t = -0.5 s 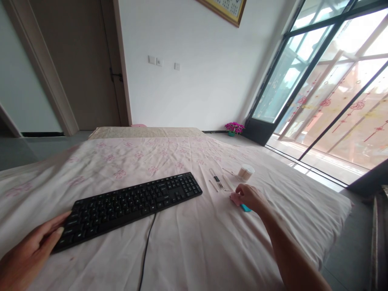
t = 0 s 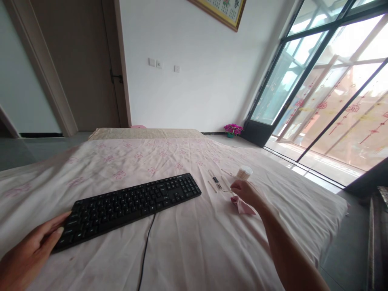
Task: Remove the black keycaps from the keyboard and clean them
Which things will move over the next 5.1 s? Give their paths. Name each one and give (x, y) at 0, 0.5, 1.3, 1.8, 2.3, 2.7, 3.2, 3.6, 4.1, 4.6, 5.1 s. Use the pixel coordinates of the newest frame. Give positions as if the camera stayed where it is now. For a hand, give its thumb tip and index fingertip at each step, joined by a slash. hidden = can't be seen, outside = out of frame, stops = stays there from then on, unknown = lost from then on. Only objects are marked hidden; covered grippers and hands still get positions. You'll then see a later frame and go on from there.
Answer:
black-handled keycap puller: (215, 179) (214, 179) hidden hidden (195, 175) (136, 176) (72, 192) (67, 196) (66, 199) (68, 197) (72, 195)
black keyboard: (138, 202) (138, 202) (138, 202) (144, 200) (148, 200) (156, 198) stops
right hand: (234, 189)/(233, 190) (216, 180)/(215, 177) unknown

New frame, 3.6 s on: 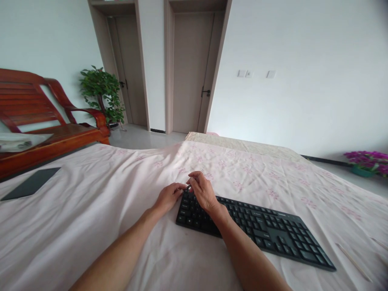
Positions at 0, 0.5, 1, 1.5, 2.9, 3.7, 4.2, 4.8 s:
black-handled keycap puller: (190, 186) (188, 187) (189, 187) (192, 186) (210, 177) (226, 190) stops
black keycap: hidden hidden hidden hidden (197, 177) (196, 177) (194, 174) (204, 194)
left hand: (182, 191)/(188, 188) (187, 191)/(189, 188) (188, 190)/(189, 191) (188, 188)/(188, 192) (187, 187)/(190, 188) (194, 180)/(197, 173) (194, 174)/(195, 173) (204, 188)/(204, 187)
right hand: (193, 178)/(190, 176) (190, 180)/(187, 179) (189, 182)/(187, 184) (190, 184)/(188, 185) (218, 172)/(213, 171) (223, 189)/(219, 190) stops

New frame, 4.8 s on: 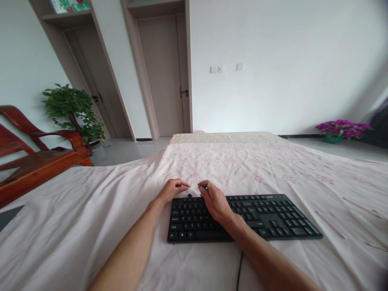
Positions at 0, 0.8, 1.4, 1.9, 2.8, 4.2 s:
black keycap: (190, 196) (192, 191) (184, 187) (179, 186) (180, 186) (181, 189)
left hand: (188, 189)/(190, 188) (191, 192)/(192, 191) (184, 183)/(181, 191) (178, 182)/(177, 186) (180, 189)/(183, 187) (180, 190)/(183, 188)

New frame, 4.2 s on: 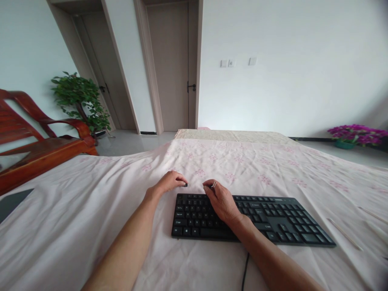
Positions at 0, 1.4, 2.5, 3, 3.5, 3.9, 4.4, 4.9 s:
black-handled keycap puller: (212, 187) (212, 187) (222, 182) (232, 188) (201, 189) (199, 191) (200, 192) (202, 189)
black keycap: (186, 184) (188, 182) (193, 175) stops
left hand: (185, 185)/(188, 184) (187, 183)/(191, 182) (187, 174)/(187, 168) (185, 182)/(190, 181) (190, 189)/(193, 187) (197, 198)/(197, 194) (196, 196)/(197, 198) (195, 193)/(196, 195)
right hand: (207, 187)/(204, 186) (207, 187)/(205, 187) (218, 181)/(215, 182) (228, 185)/(225, 184) (202, 186)/(198, 185) (199, 187)/(195, 188) (200, 189)/(197, 189) (202, 189)/(198, 190)

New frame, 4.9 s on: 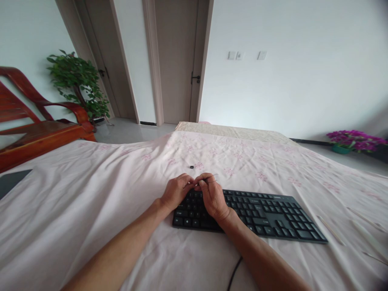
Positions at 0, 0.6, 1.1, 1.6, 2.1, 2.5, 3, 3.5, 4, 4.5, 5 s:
black keycap: (192, 167) (192, 167) (192, 167) (192, 167) (192, 167) (194, 167) (175, 170) (177, 176) hidden hidden hidden
left hand: (194, 185)/(195, 187) (188, 180)/(191, 175) (185, 179)/(189, 175) (185, 180)/(190, 175) (181, 179)/(186, 175) (191, 167)/(194, 165) (175, 170)/(178, 170) (178, 179)/(180, 177) (181, 179)/(182, 177) (182, 178)/(184, 178) (184, 177)/(184, 178)
right hand: (201, 181)/(197, 181) (210, 174)/(206, 173) stops

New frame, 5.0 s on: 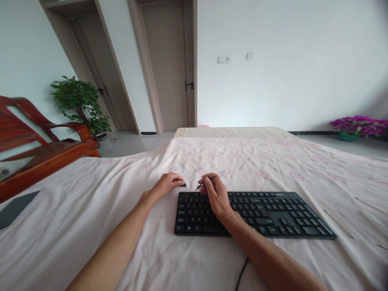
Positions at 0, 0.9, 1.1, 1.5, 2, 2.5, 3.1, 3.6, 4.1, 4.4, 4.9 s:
black-handled keycap puller: (202, 185) (229, 187) (214, 185) (201, 192) (202, 191) (204, 193) (206, 192) (210, 187) stops
black keycap: hidden hidden hidden hidden hidden hidden (200, 196) (185, 176) (193, 182) (191, 184) (189, 186)
left hand: (183, 183)/(184, 183) (180, 195)/(184, 197) (183, 193)/(187, 194) (192, 194)/(195, 195) (199, 199)/(198, 199) (199, 197)/(196, 202) (199, 199)/(199, 197) (187, 178)/(191, 174) (192, 184)/(196, 183) (190, 186)/(194, 186) (187, 187)/(193, 184)
right hand: (207, 177)/(204, 178) (224, 184)/(221, 184) (217, 181)/(212, 181) (202, 187)/(199, 189) (200, 188)/(198, 188) (202, 193)/(199, 193) (207, 187)/(203, 188) (217, 179)/(212, 180) stops

